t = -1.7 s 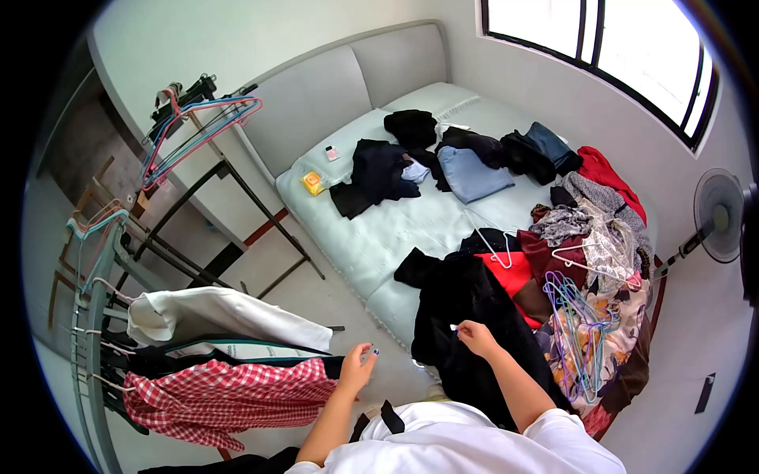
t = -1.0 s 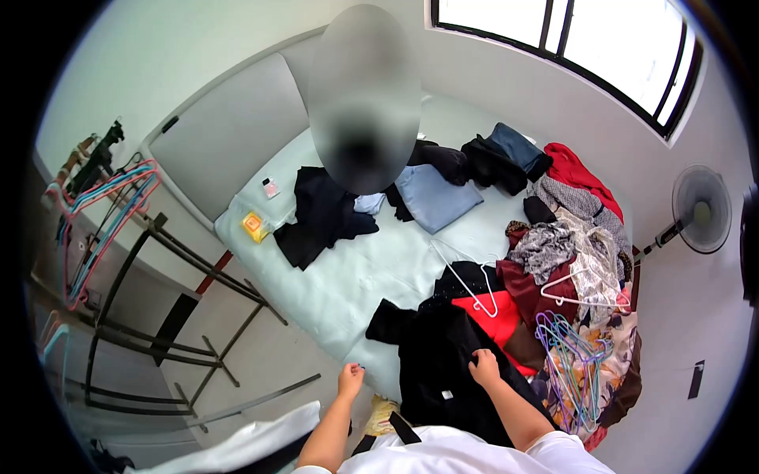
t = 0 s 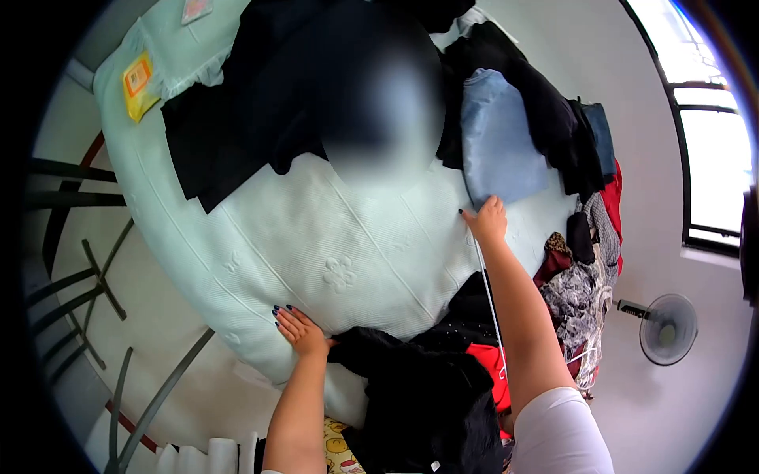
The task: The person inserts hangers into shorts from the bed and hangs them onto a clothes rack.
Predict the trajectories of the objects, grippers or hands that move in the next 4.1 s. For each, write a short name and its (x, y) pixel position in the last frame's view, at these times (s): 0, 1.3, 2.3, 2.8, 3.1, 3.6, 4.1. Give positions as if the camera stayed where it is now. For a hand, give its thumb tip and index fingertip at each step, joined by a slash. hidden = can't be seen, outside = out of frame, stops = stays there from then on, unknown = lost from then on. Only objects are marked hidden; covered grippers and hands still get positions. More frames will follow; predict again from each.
light blue denim shorts: (500, 145) outside outside outside outside outside outside
left hand: (335, 339)/(287, 309) (465, 473)/(471, 451) outside outside outside outside outside
right hand: (466, 215)/(489, 203) outside outside outside outside outside outside/(506, 472)

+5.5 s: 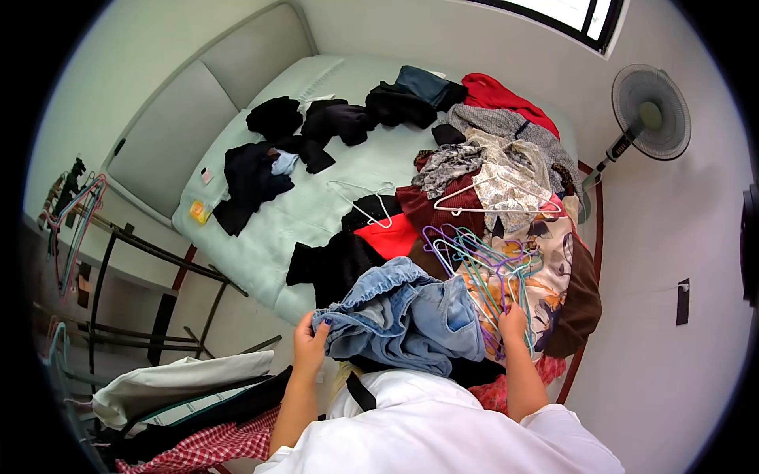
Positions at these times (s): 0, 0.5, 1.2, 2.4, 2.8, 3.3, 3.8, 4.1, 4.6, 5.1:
large white plastic hanger: (497, 198) (497, 198) (497, 198) (575, 216) (603, 272) (555, 238) (495, 290) (453, 306) (454, 301) (460, 299)
right hand: (504, 313)/(507, 309) (510, 295)/(513, 291) (482, 225)/(488, 204) (608, 212)/(599, 222) (641, 265)/(622, 276) (558, 298)/(552, 315) (443, 333)/(451, 338) (415, 339)/(422, 343) (414, 319)/(408, 327) (404, 315)/(398, 315)

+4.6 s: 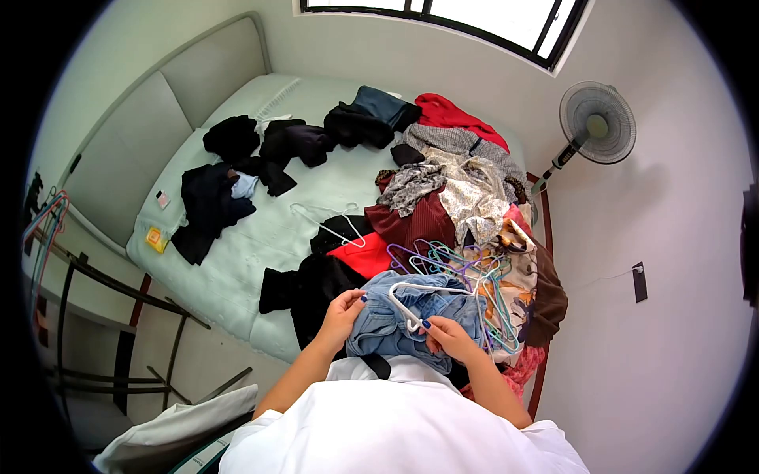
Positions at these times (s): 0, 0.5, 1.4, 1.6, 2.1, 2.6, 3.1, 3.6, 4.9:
light blue denim shorts: (413, 318) (413, 316) (419, 313) (425, 314) (420, 314) (421, 311) (401, 306) (410, 305) (417, 317)
large white plastic hanger: (453, 306) (460, 303) (461, 315) (472, 312) (483, 315) (477, 317) (529, 309) (499, 315) (470, 301)
left hand: (364, 300)/(368, 294) (373, 326)/(375, 304) (373, 320)/(387, 298) (371, 308)/(389, 295) (396, 326)/(400, 310) (405, 337)/(401, 315) (328, 256)/(328, 241) (355, 244)/(353, 235) (368, 271)/(379, 276)
right hand: (428, 326)/(422, 335) (420, 323)/(413, 325) (417, 336)/(413, 336) (424, 327)/(420, 322) (434, 320)/(434, 313) (431, 325)/(430, 321) (487, 303)/(484, 299) (478, 312)/(475, 311) (419, 300)/(420, 296)

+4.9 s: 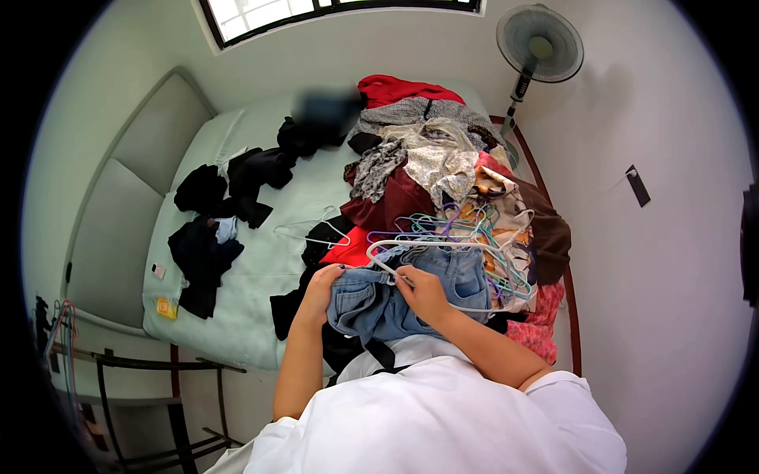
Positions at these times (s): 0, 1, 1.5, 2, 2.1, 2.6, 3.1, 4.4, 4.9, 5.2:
light blue denim shorts: (403, 296) (414, 295) (423, 288) (418, 288) (421, 289) (424, 289) (427, 290) (401, 285) (381, 289) (386, 296)
large white plastic hanger: (451, 263) (462, 273) (453, 275) (445, 269) (446, 269) (448, 270) (429, 266) (373, 224) (345, 233) (346, 255)
left hand: (341, 268)/(354, 269) (361, 328)/(362, 301) (388, 293)/(378, 286) (371, 303)/(366, 287) (370, 303)/(366, 287) (378, 305)/(367, 288) (367, 306)/(360, 298) (293, 298)/(297, 290) (277, 307)/(280, 300) (292, 311)/(271, 307)
right hand: (399, 279)/(400, 275) (418, 296)/(418, 290) (396, 297)/(397, 294) (383, 289)/(389, 280) (383, 288)/(388, 281) (385, 285)/(389, 281) (377, 296)/(380, 295) (498, 219)/(501, 203) (454, 222)/(451, 206) (436, 251)/(433, 233)

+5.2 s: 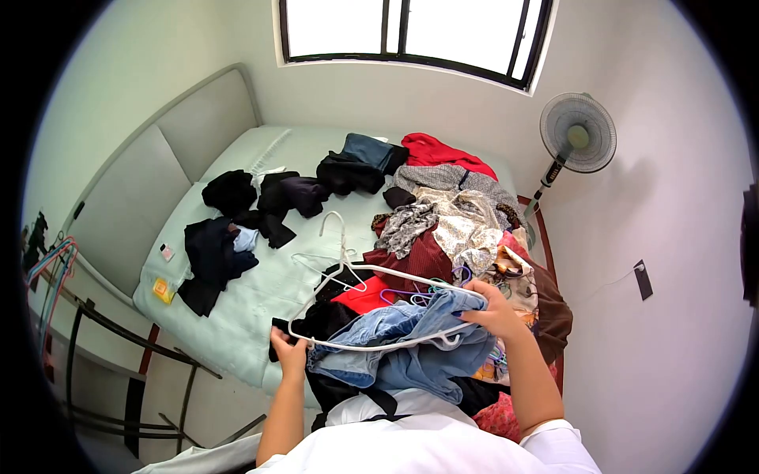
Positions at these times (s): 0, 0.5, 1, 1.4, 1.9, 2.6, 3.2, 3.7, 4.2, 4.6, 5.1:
light blue denim shorts: (401, 347) (405, 350) (398, 348) (404, 348) (393, 349) (386, 354) (386, 352) (390, 345) stops
large white plastic hanger: (374, 302) (345, 353) (333, 368) (355, 376) (360, 377) (328, 379) (326, 368) (333, 365) (327, 361) (333, 360) (340, 357)
left hand: (301, 339)/(280, 329) (399, 353)/(386, 330) (357, 360)/(347, 352) (391, 392)/(385, 366) (395, 371)/(389, 366) (351, 359)/(347, 360) (347, 350)/(339, 348) (368, 344)/(353, 347) (379, 335)/(359, 345) (389, 338)/(369, 346) (392, 337)/(374, 341)
right hand: (461, 317)/(462, 301) (419, 343)/(421, 328) (424, 374)/(420, 357) (428, 383)/(419, 376) (417, 397)/(406, 379) (414, 400)/(416, 388) (430, 368)/(435, 357) (410, 369)/(408, 358) (411, 366)/(411, 357) (410, 360)/(411, 348) (415, 355)/(416, 348)

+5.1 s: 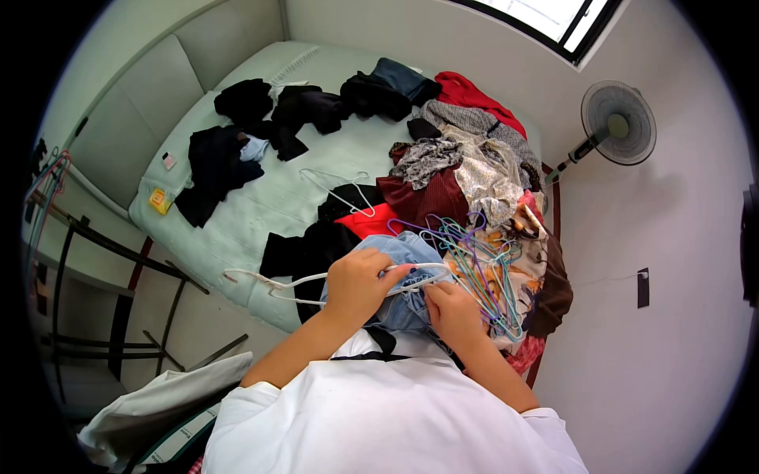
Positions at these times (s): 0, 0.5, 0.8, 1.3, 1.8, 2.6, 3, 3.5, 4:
light blue denim shorts: (403, 282) (406, 289) (411, 300) (406, 287) (417, 284) (446, 288) (448, 282) (447, 279) (445, 274)
large white plastic hanger: (344, 286) (365, 282) (381, 272) (424, 243) (454, 228) (503, 228) (483, 241) (488, 232) (475, 228)
left hand: (407, 271)/(386, 272) (420, 272)/(401, 270) (425, 273)/(421, 259) (321, 309)/(308, 289) (330, 281)/(326, 271) (372, 241)/(377, 235) (378, 239)/(380, 237) (364, 237)/(369, 232) (376, 257)/(367, 228)
right hand: (426, 297)/(428, 289) (438, 291)/(444, 273) (463, 275)/(436, 289) (539, 259)/(517, 268) (565, 250)/(545, 258) (579, 262)/(571, 267) (576, 260)/(561, 267) (584, 260)/(567, 267) (578, 255)/(562, 262)

